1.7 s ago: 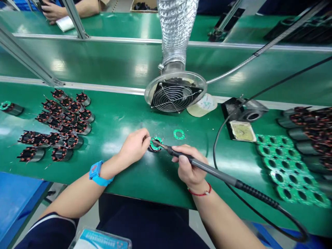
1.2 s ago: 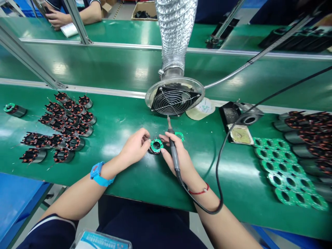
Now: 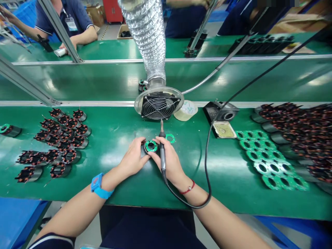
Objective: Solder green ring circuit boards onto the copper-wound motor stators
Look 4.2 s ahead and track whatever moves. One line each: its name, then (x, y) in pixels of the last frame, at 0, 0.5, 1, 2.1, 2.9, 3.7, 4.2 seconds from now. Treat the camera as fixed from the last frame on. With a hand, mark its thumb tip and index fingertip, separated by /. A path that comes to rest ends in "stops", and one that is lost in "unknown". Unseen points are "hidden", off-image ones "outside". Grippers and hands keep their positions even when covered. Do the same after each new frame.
soldering iron: (162, 151) (163, 152) (166, 152) (175, 159) (185, 158) (171, 156) (166, 164)
motor stator with green ring board: (150, 147) (150, 147) (152, 148) (157, 163) (158, 168) (155, 162) (152, 154)
left hand: (148, 155)/(147, 140) (146, 154)/(151, 143) (149, 155)/(149, 136) (156, 169)/(161, 150) (154, 174)/(152, 141) (148, 162)/(159, 146) (146, 158)/(148, 137)
right hand: (150, 152)/(154, 138) (150, 152)/(153, 138) (155, 151)/(157, 135) (167, 156)/(163, 149) (164, 157)/(170, 144) (162, 152)/(162, 142) (155, 159)/(160, 144)

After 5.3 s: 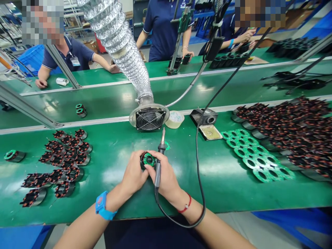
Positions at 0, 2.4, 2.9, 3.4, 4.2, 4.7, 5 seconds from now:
soldering iron: (159, 165) hidden (190, 146) (169, 149) (190, 168) stops
motor stator with green ring board: (148, 160) (103, 119) stops
copper-wound motor stator: hidden hidden (138, 159) (147, 157) stops
left hand: (147, 165)/(146, 153) (126, 150)/(122, 146) (136, 174)/(128, 156) (150, 164)/(147, 152) (145, 161)/(149, 149) stops

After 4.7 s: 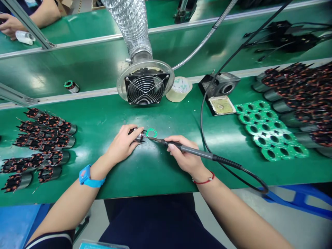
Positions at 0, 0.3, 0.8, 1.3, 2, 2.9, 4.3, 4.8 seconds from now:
soldering iron: (189, 149) (188, 150) (188, 153) (179, 150) (167, 147) (155, 153) (159, 153) (164, 147)
copper-wound motor stator: (137, 136) (138, 136) (138, 136) (138, 136) (143, 147) (143, 148) (147, 145) (146, 144)
green ring circuit board: (151, 133) (151, 133) (151, 133) (151, 133) (148, 153) (147, 155) (146, 145) (148, 147)
left hand: (138, 140)/(144, 128) (138, 140)/(144, 128) (139, 140)/(144, 129) (139, 140)/(142, 128) (144, 154)/(145, 142) (135, 147)/(137, 143) (151, 148)/(152, 135) (148, 150)/(155, 140)
right hand: (169, 144)/(165, 141) (169, 145)/(164, 141) (169, 147)/(164, 143) (165, 144)/(161, 132) (150, 144)/(152, 131) (148, 155)/(144, 138) (156, 150)/(149, 135) (158, 147)/(156, 132)

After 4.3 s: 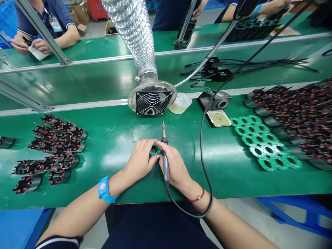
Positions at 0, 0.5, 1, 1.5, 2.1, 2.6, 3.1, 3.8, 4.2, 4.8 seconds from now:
soldering iron: (165, 159) (170, 154) (170, 154) (162, 146) (156, 154) (181, 156) (183, 158) (159, 150) (163, 149) (157, 158)
copper-wound motor stator: (154, 151) (153, 151) (153, 150) (150, 146) (148, 149) (148, 147) (147, 147) (148, 147) (149, 147) (148, 150)
green ring circuit board: (154, 150) (154, 153) (153, 148) (150, 144) (148, 148) (148, 145) (148, 145) (149, 145) (150, 145) (148, 149)
left hand: (158, 155)/(158, 142) (155, 156)/(160, 147) (155, 153)/(154, 139) (143, 152)/(144, 149) (146, 146)/(144, 147) (140, 143)/(140, 145) (140, 142)/(140, 145) (140, 141)/(139, 139) (142, 153)/(142, 150) (144, 147)/(144, 148)
right hand: (162, 156)/(156, 142) (163, 153)/(163, 140) (162, 153)/(161, 140) (150, 149)/(151, 138) (148, 155)/(145, 141) (165, 151)/(161, 145) (166, 152)/(162, 148) (149, 152)/(147, 138) (152, 152)/(152, 136) (150, 156)/(144, 145)

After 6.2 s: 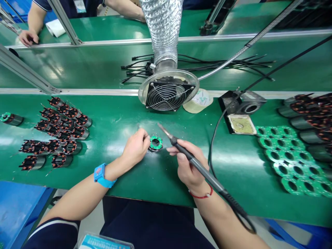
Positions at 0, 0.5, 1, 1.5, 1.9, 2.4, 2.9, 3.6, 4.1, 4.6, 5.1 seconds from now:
soldering iron: (192, 160) (166, 151) (188, 161) (192, 169) (167, 155) (173, 149) (169, 148) (164, 161) (168, 153) (165, 153) (173, 153)
copper-wound motor stator: (155, 144) (152, 145) (149, 149) (150, 149) (150, 149) (156, 145) (156, 145) (152, 150) (153, 146) stops
green ring circuit board: (156, 142) (153, 144) (150, 147) (151, 147) (151, 147) (157, 144) (157, 144) (152, 150) (154, 145) stops
left hand: (147, 137)/(146, 140) (145, 139)/(145, 141) (146, 138)/(144, 141) (146, 140)/(144, 143) (145, 140)/(144, 143) (149, 153)/(149, 149) (144, 151)/(144, 153) (149, 145)/(149, 147) (148, 139)/(145, 143) (146, 139)/(144, 145) (145, 138)/(145, 144)
right hand: (177, 153)/(177, 141) (151, 151)/(154, 135) (174, 157)/(171, 146) (174, 163)/(168, 156) (155, 153)/(154, 137) (155, 151)/(166, 131) (154, 151)/(159, 135) (154, 156)/(150, 144) (155, 151)/(158, 136) (155, 151)/(154, 138) (162, 149)/(161, 136)

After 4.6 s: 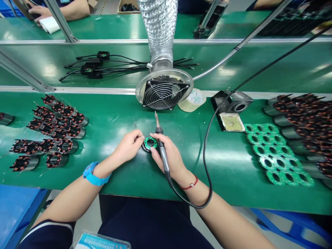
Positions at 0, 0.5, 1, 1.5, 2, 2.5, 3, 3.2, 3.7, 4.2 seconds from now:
soldering iron: (162, 149) (170, 150) (158, 148) (190, 158) (190, 159) (182, 152) (164, 147) (165, 148) (159, 146) (161, 145)
left hand: (144, 137)/(142, 143) (143, 136)/(143, 141) (141, 135)/(141, 141) (142, 136)/(140, 142) (141, 136)/(141, 141) (141, 136)/(142, 141) (146, 146)/(147, 132) (149, 148)/(150, 135) (148, 147)/(152, 130) (148, 146)/(153, 131)
right hand: (152, 148)/(152, 135) (159, 146)/(158, 134) (149, 148)/(149, 133) (171, 153)/(168, 146) (170, 153)/(167, 146) (170, 147)/(170, 135) (151, 146)/(156, 131) (152, 144)/(155, 132) (149, 147)/(152, 132) (151, 143)/(155, 129)

